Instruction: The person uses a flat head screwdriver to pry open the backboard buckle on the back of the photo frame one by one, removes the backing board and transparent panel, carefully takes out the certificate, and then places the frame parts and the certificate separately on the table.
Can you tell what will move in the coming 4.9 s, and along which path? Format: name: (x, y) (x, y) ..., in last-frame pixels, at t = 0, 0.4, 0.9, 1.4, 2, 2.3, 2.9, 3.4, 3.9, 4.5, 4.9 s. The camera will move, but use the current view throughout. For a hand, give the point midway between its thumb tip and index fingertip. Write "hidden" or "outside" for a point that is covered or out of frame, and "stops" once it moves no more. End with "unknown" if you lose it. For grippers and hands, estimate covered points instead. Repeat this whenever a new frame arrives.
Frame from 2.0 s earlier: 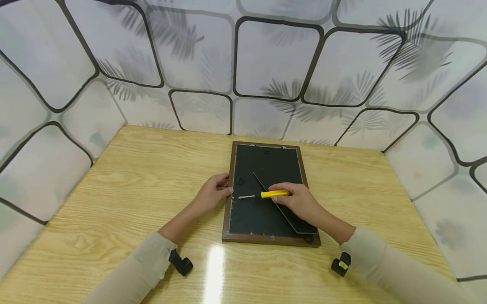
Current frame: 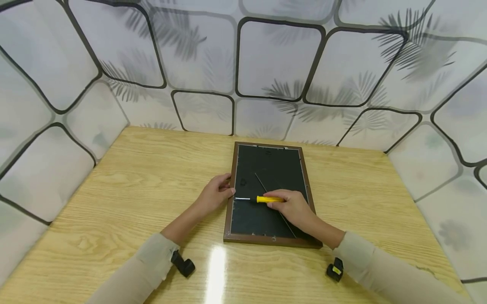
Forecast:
yellow-handled flat head screwdriver: (261, 199) (259, 194) (253, 187) (240, 182) (235, 179) (239, 180) (259, 190) (282, 183) (300, 173) (297, 173) (298, 178)
right hand: (265, 200) (262, 193) (253, 186) (237, 183) (232, 180) (235, 180) (262, 189) (289, 184) (306, 174) (302, 174) (304, 180)

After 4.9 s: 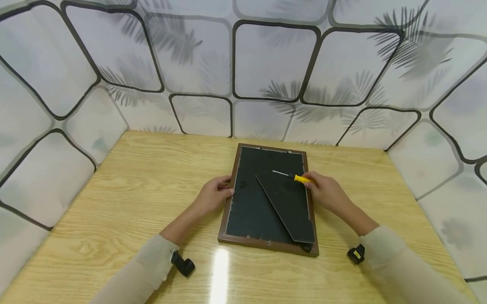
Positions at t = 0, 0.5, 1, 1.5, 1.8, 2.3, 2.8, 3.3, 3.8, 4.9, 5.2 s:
yellow-handled flat head screwdriver: (298, 178) (301, 194) (314, 168) (310, 169) (316, 175) (325, 193) (326, 179) (318, 178) (322, 191) (303, 188) (272, 186)
left hand: (232, 183) (236, 173) (218, 189) (211, 204) (210, 195) (214, 175) (211, 180) (221, 191) (220, 183) stops
right hand: (303, 181) (307, 198) (319, 171) (315, 172) (321, 178) (331, 196) (331, 183) (323, 181) (328, 194) (309, 192) (278, 189)

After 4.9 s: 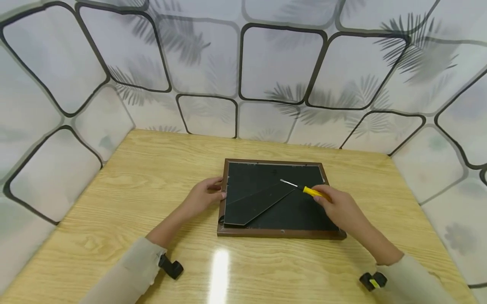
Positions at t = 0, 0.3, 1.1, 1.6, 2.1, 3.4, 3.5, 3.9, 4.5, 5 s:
yellow-handled flat head screwdriver: (307, 190) (275, 187) (255, 185) (252, 184) (249, 179) (233, 166) (231, 165) (228, 164) (246, 174) (252, 181)
right hand: (312, 194) (281, 190) (259, 187) (255, 186) (251, 178) (231, 168) (229, 167) (226, 166) (245, 171) (253, 181)

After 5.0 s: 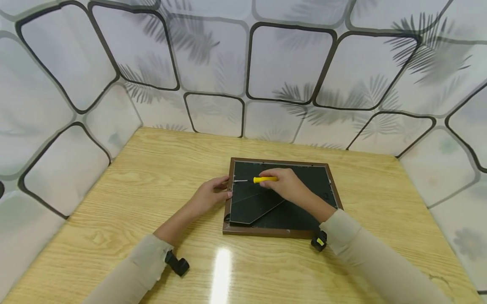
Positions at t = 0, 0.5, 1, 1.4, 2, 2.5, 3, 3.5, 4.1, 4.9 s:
yellow-handled flat head screwdriver: (258, 180) (261, 179) (313, 180) (392, 197) (431, 227) (425, 236) (420, 239) (418, 240) (416, 238) (413, 236)
brown wooden photo frame: (283, 196) (283, 196) (284, 197) (283, 195) (284, 196) (284, 196) (283, 195) (283, 195) (283, 196) (272, 196)
left hand: (231, 184) (231, 184) (231, 183) (230, 182) (231, 182) (231, 183) (231, 183) (231, 183) (231, 182) (218, 183)
right hand: (260, 180) (264, 180) (318, 182) (391, 199) (429, 229) (428, 241) (422, 242) (422, 239) (371, 205) (285, 186)

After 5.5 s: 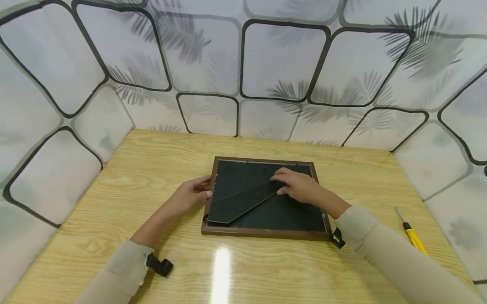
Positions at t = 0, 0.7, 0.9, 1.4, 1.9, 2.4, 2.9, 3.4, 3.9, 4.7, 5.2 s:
black backing board with stand: (266, 195) (265, 195) (265, 194) (270, 196) (274, 198) (275, 195) (275, 195) (277, 194) (278, 194) (290, 190) (328, 184)
right hand: (273, 186) (273, 184) (273, 183) (278, 185) (284, 184) (318, 186) (316, 189) (319, 186) (321, 186) (340, 185) (379, 195)

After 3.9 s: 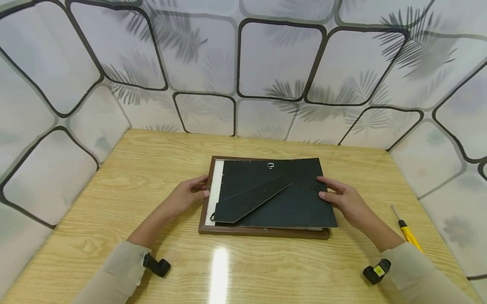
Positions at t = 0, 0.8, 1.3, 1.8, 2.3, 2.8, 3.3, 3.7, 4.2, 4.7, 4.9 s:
black backing board with stand: (274, 193) (287, 187) (323, 182) (361, 181) (375, 186) (374, 187) (368, 186) (360, 191) (359, 192) (357, 195) (357, 195)
right hand: (318, 184) (337, 183) (375, 193) (409, 208) (417, 216) (413, 214) (395, 219) (377, 224) (373, 227) stops

